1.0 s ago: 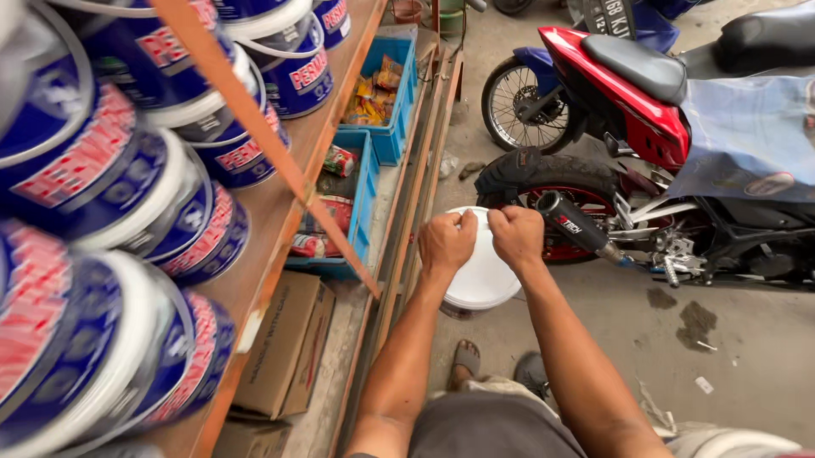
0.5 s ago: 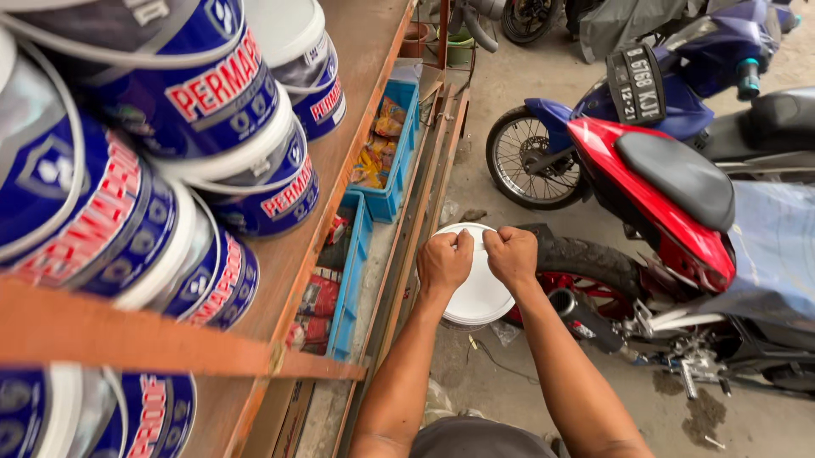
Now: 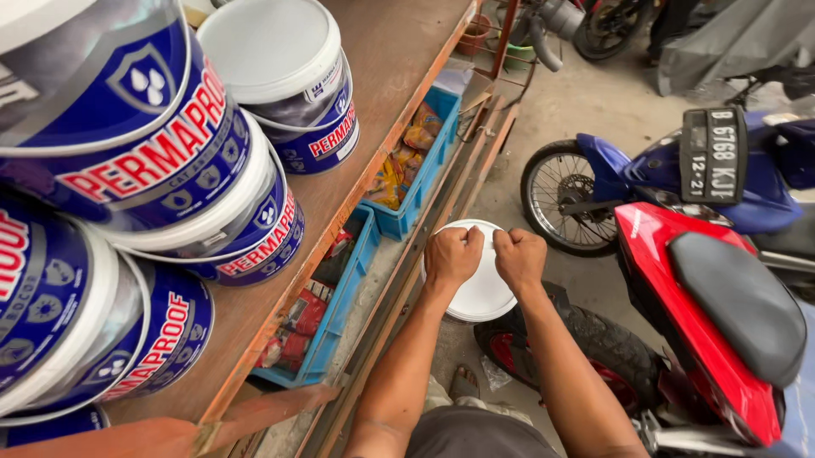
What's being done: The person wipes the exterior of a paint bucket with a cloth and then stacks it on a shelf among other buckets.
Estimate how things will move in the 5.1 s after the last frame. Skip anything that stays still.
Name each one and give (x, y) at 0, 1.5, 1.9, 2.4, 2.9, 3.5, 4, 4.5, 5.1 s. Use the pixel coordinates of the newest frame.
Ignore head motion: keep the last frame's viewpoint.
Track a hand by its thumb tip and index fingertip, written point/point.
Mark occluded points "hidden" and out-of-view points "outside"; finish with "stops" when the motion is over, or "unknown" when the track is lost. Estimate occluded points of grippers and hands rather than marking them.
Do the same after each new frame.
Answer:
blue Permaproof paint bucket with white lid: (476, 275) (497, 180) (510, 121) (507, 50) outside outside outside outside outside
left hand: (475, 229)/(468, 255) (503, 117)/(493, 145) outside/(504, 46) outside outside outside outside outside outside
right hand: (504, 238)/(509, 256) (528, 130)/(532, 150) (550, 18)/(555, 48) outside outside outside outside outside outside

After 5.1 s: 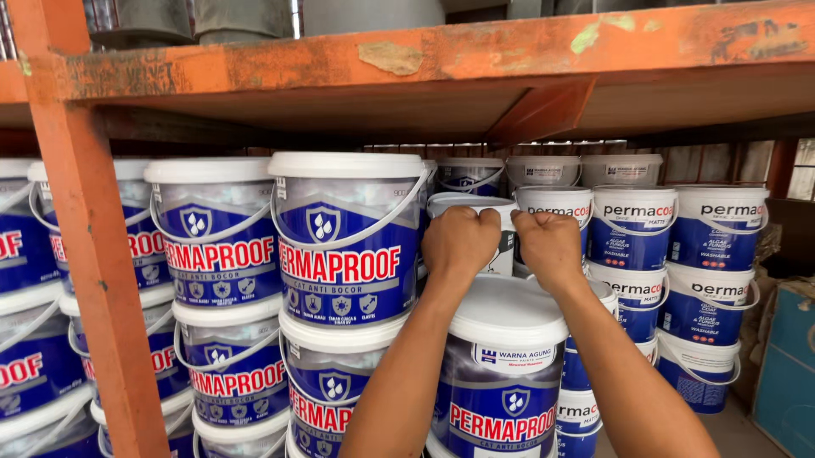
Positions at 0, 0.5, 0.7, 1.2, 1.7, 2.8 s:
blue Permaproof paint bucket with white lid: (502, 369) (499, 367) (498, 365) (505, 362) (494, 346) (497, 351)
left hand: (483, 217)/(482, 234) (486, 233)/(486, 264) (493, 250)/(485, 271) (522, 317)/(504, 280) (513, 339)/(465, 280) (495, 428)/(457, 371)
right hand: (524, 220)/(516, 233) (525, 230)/(529, 252) (528, 245)/(536, 268) (527, 304)/(520, 263) (536, 325)/(535, 277) (525, 418)/(557, 354)

